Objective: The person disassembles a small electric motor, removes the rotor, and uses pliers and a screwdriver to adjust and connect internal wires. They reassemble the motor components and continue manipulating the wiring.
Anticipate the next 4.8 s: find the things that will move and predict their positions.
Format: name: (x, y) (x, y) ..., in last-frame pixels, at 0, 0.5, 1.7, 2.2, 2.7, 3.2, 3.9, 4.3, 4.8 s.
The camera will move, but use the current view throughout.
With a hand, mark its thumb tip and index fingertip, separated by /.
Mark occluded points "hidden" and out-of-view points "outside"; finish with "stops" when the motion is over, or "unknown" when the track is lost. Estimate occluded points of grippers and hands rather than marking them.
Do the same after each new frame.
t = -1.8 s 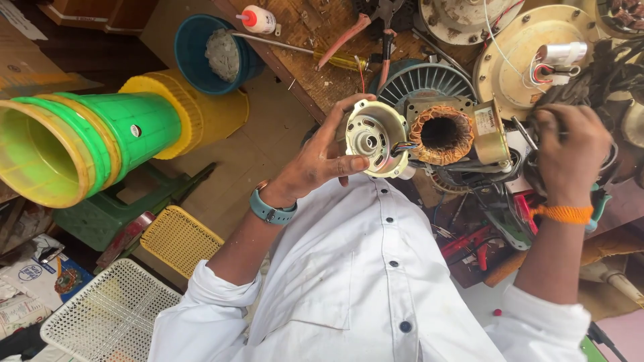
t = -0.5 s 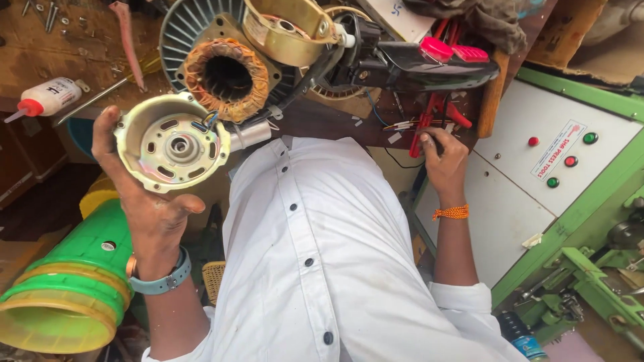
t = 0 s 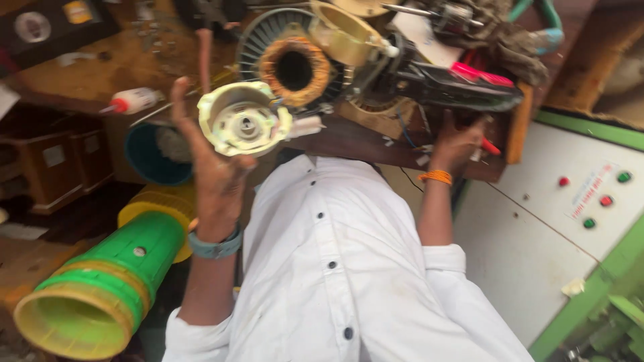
silver motor end cover: (245, 120) (260, 120) (268, 154) (274, 152) (270, 151) (269, 152) (266, 150) (269, 151) (250, 147)
green-handled screwdriver: hidden hidden (241, 140) (251, 159) (212, 131) (188, 119) (373, 89) (385, 92) (452, 87)
silver cylindrical capacitor: (305, 127) (320, 125) hidden hidden (329, 153) (330, 153) (326, 152) (327, 151) (313, 149)
left hand: (242, 172)/(187, 95) (297, 142)/(216, 74) (315, 205)/(264, 133) (306, 191)/(267, 157) (307, 186)/(251, 133) (307, 190)/(246, 132) (308, 185)/(236, 126) (306, 185)/(237, 127) (185, 174)/(219, 116)
right hand: (447, 111)/(484, 112) (449, 102)/(479, 97) (336, 161)/(332, 136) (340, 181)/(332, 160) (298, 142)/(290, 122) (273, 124)/(266, 104) (480, 86)/(459, 77) (489, 87)/(463, 82) (531, 79)/(497, 87)

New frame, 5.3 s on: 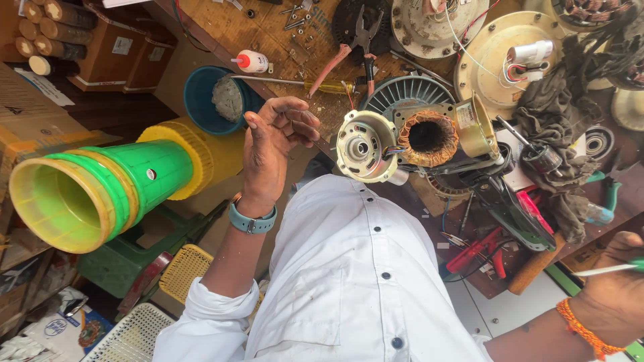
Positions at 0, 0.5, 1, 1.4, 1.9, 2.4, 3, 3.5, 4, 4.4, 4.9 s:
green-handled screwdriver: (626, 266) (532, 245) (454, 228) (474, 224) (462, 199) stops
left hand: (246, 119)/(300, 109) (302, 138)/(317, 134) (352, 163)/(350, 152) (347, 167)/(349, 154) (316, 126)/(319, 123) (316, 102)/(322, 102) (346, 63)/(347, 62) (309, 45)/(314, 45) (215, 30)/(220, 34) (117, 97)/(128, 74) (136, 171)/(140, 150)
right hand: outside (521, 204)/(496, 201) (489, 219)/(476, 210) (491, 234)/(483, 218) (475, 226)/(474, 218) (489, 229)/(486, 221) (458, 245)/(467, 237) (442, 287)/(441, 283) (518, 286)/(515, 279) (506, 264)/(502, 256) (537, 160)/(556, 139)

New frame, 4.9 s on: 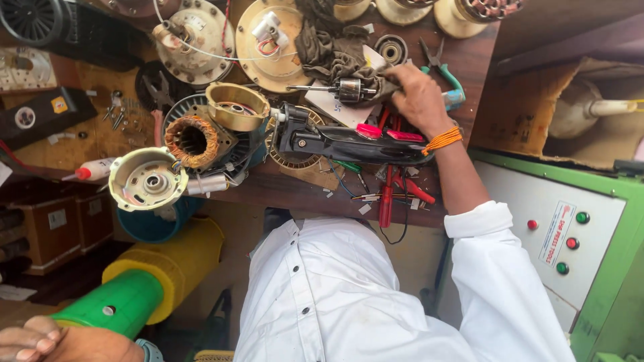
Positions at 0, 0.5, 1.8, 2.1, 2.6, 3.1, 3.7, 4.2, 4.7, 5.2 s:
red-handled cutting pliers: hidden (401, 115) (401, 115) (415, 111) (403, 152) (309, 160) (267, 171) (280, 159) (303, 169) (301, 138)
grey-brown rag: (342, 55) (346, 71) stops
silver cylindrical capacitor: (206, 184) (206, 184) (206, 184) (206, 184) (206, 184) (206, 184) (206, 184) (206, 184) (206, 184) (231, 177)
left hand: (15, 321)/(18, 301) (58, 339)/(64, 321) (102, 342)/(103, 332) (107, 328)/(106, 318) (367, 206)/(356, 166) (271, 185)/(270, 172) (303, 167)/(313, 144) (305, 151)/(342, 162) (311, 162)/(331, 159) (264, 142)/(250, 136)
right hand: (391, 93)/(387, 69) (415, 64)/(414, 59) (418, 97)/(417, 71) (442, 75)/(445, 64) (454, 81)/(470, 56) (327, 149)/(317, 145) (316, 149)/(306, 146) (322, 146)/(318, 120) (338, 177)/(296, 139) (337, 132)/(327, 119)

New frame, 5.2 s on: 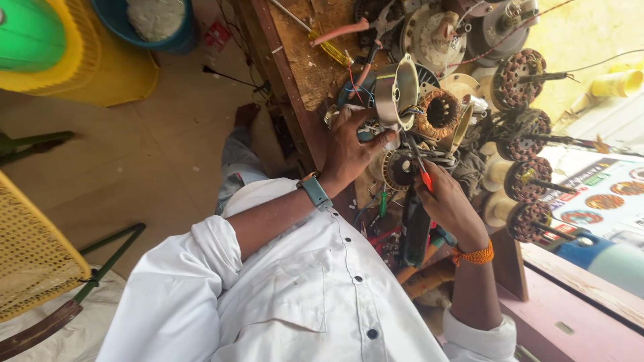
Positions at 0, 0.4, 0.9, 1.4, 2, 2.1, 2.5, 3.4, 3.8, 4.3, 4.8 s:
silver motor end cover: (397, 94) (397, 94) (397, 94) (397, 94) (397, 94) (397, 94) (397, 94) (382, 88) (375, 87) (385, 90) (385, 90)
red-handled cutting pliers: (421, 169) (421, 171) (423, 175) (433, 171) (445, 220) (459, 240) (445, 236) (462, 227) (473, 222) stops
silver cylindrical capacitor: (389, 139) (389, 140) (388, 132) (387, 135) (383, 142) (382, 142) (363, 147) (358, 138) stops
black fan mounting arm: (417, 226) (417, 226) (417, 226) (417, 226) (417, 226) (417, 226) (417, 226) (417, 226) (421, 210) (417, 205) (408, 194)
left hand: (396, 138)/(383, 118) (398, 141)/(389, 122) (398, 149)/(393, 126) (400, 154)/(399, 126) (385, 159)/(385, 122) (384, 158)/(380, 116) (362, 155)/(361, 134) (361, 126)/(365, 25) (361, 90)/(346, 17) (380, 48)/(383, 37) (448, 97)/(461, 70)
right hand: (419, 186)/(419, 171) (419, 185)/(421, 174) (422, 192)/(418, 186) (432, 184)/(438, 178) (431, 228)/(438, 224) (445, 241)/(459, 235) (435, 234)/(449, 233) (459, 202)/(465, 196) (439, 188)/(445, 180) (426, 190)/(429, 181) (387, 196)/(412, 176)

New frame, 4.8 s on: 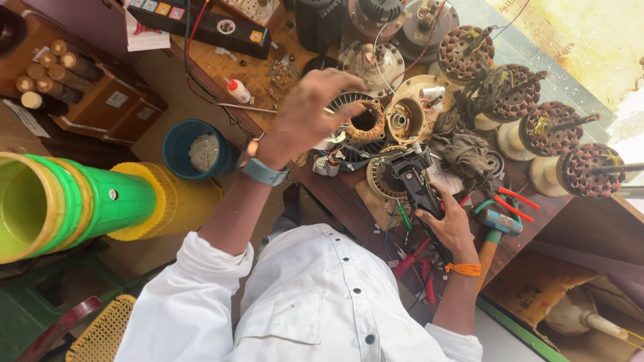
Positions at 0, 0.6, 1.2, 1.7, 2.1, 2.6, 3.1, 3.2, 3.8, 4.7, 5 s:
silver motor end cover: (322, 127) (322, 127) (327, 129) (338, 127) (350, 143) (347, 152) (338, 140) (338, 138) (337, 141) (339, 163) (345, 147)
copper-wound stator: (366, 120) (366, 120) (366, 120) (366, 120) (366, 120) (366, 120) (370, 135) (369, 135) (373, 120) (378, 123) (389, 117)
black fan mounting arm: (425, 201) (428, 208) (432, 213) stops
left hand: (364, 108)/(363, 86) (291, 149)/(293, 144) (342, 159)/(307, 93) (365, 144)/(335, 84) (365, 161)/(357, 104) (346, 146)/(339, 117) (357, 149)/(323, 103) (356, 148)/(316, 102) (365, 169)/(320, 91) (350, 191)/(336, 130) (350, 188)/(330, 120)
right hand: (415, 212)/(434, 184) (422, 214)/(443, 185) (376, 198)/(380, 176) (346, 174)/(349, 172) (388, 191)/(388, 200) (389, 186)/(395, 179) (380, 168)/(350, 114) (378, 164)/(346, 114) (372, 156)/(364, 115) (375, 152)/(367, 137) (393, 141)/(384, 125)

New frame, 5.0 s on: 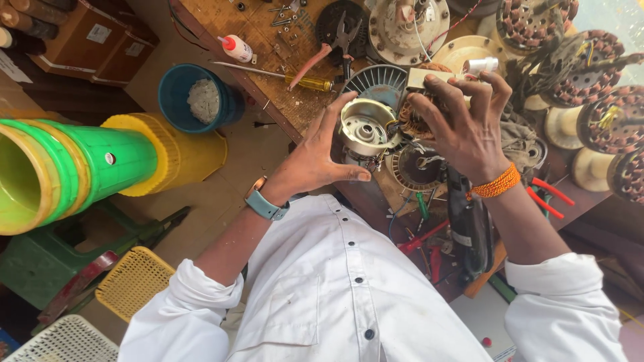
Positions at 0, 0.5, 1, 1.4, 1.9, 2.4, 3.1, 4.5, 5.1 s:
silver motor end cover: (367, 127) (390, 127) (390, 138) (392, 145) (389, 139) (406, 156) stops
copper-wound stator: (427, 99) (431, 100) (420, 105) (415, 115) (423, 117) (462, 154) (444, 161) (462, 172) (447, 157)
blue ribbed spool: (378, 88) (378, 88) (378, 88) (378, 88) (378, 88) (378, 88) (320, 81) outside (286, 21)
left hand: (370, 179)/(352, 93) (391, 157)/(403, 81) (403, 169)/(394, 118) (391, 173)/(394, 109) (401, 171)/(385, 101) (377, 117)/(353, 79) (297, 69)/(304, 53) (225, 3)/outside outside
right hand: (425, 119)/(417, 101) (452, 113)/(433, 91) (439, 117)/(429, 94) (433, 127)/(429, 95) (443, 143)/(426, 89) (468, 178)/(468, 121) (457, 181)/(460, 125) (467, 191)/(489, 137) (455, 178)/(469, 123)

